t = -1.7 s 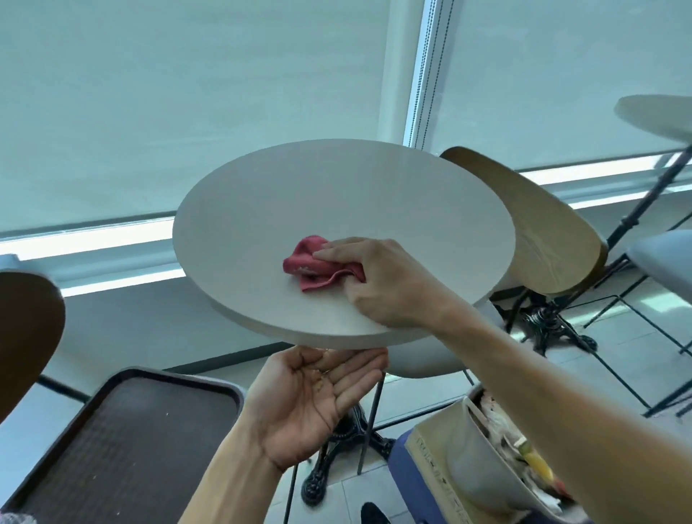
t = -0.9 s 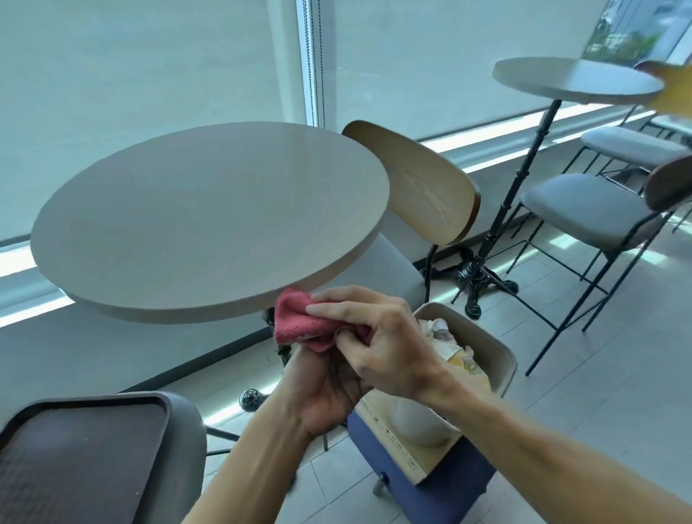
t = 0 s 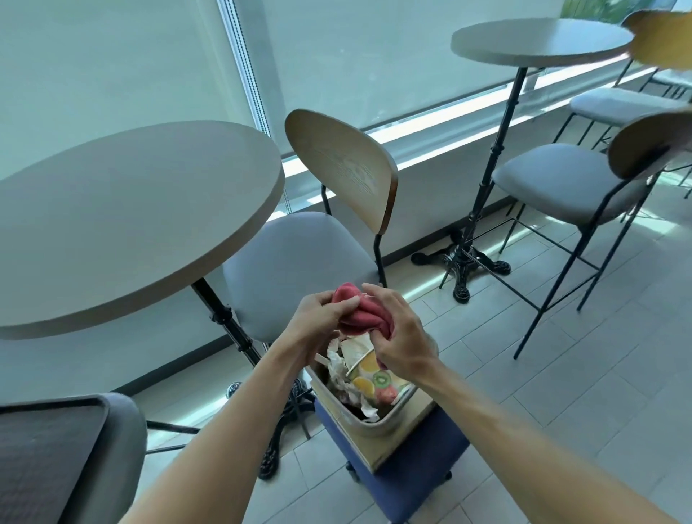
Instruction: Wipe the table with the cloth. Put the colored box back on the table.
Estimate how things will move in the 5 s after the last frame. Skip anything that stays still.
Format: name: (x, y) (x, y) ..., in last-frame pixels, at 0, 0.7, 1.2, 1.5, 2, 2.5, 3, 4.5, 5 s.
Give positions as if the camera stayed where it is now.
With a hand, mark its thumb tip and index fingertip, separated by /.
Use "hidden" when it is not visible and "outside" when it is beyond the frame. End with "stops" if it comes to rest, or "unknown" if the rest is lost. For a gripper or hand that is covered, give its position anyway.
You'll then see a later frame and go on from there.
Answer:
pink cloth: (361, 310) (360, 313) (370, 316) (368, 316) (351, 307) (254, 358) (48, 501) outside outside
left hand: (360, 298)/(362, 300) (345, 324)/(361, 277) (370, 304)/(371, 300) (361, 295)/(366, 295) (323, 301)/(326, 288) (230, 383)/(220, 364) outside outside outside
right hand: (371, 327)/(363, 281) (368, 309)/(364, 308) (370, 331)/(362, 306) (375, 355)/(388, 357) (375, 319)/(369, 307) (282, 330)/(279, 328) (69, 450)/(67, 452) outside outside

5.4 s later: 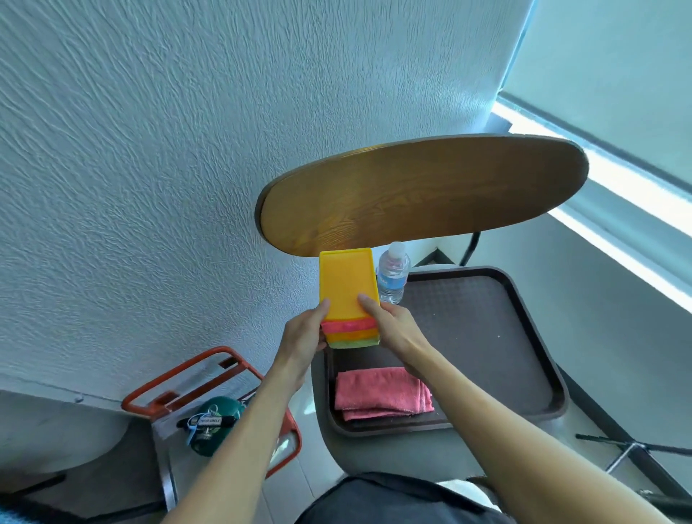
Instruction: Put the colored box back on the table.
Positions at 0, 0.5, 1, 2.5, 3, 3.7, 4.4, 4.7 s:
colored mini drawer box: (349, 298) (374, 280) (540, 201) outside outside outside outside outside
left hand: (329, 298)/(340, 310) (340, 284)/(356, 305) (556, 159)/(533, 230) outside outside outside outside outside
right hand: (357, 292)/(357, 305) (385, 284)/(375, 317) (647, 168)/(572, 239) outside outside outside outside outside

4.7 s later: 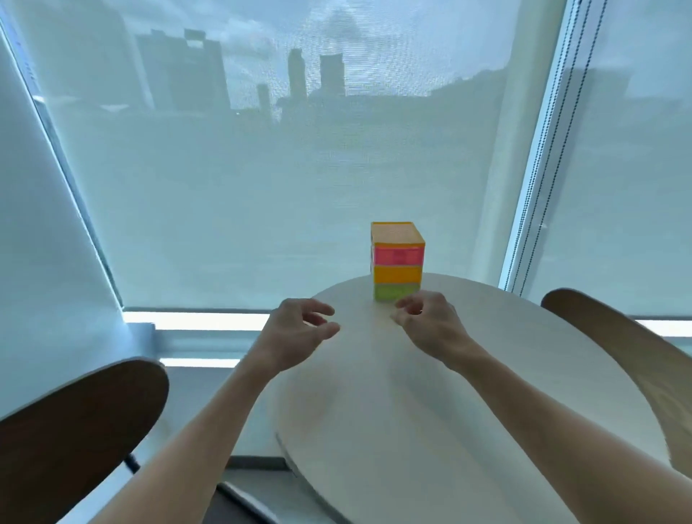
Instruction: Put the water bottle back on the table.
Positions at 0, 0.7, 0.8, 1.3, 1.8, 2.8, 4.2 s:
clear water bottle: outside outside outside outside outside outside (467, 287)
left hand: (338, 324)/(335, 314) outside outside outside outside outside (485, 316)/(470, 281)
right hand: (394, 309)/(394, 305) (97, 501)/(101, 499) outside outside outside outside (460, 282)/(455, 260)

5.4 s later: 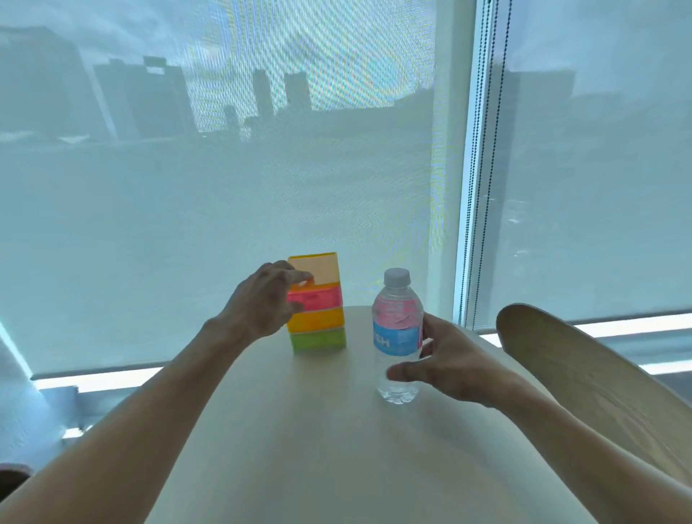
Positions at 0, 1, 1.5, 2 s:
clear water bottle: (398, 336) (366, 272) (357, 269) (356, 269)
left hand: (306, 303)/(311, 271) (305, 297)/(312, 270) (303, 297)/(311, 270) (301, 312)/(277, 260)
right hand: (386, 375)/(388, 334) (360, 297)/(373, 272) (351, 293)/(363, 268) (363, 301)/(379, 278)

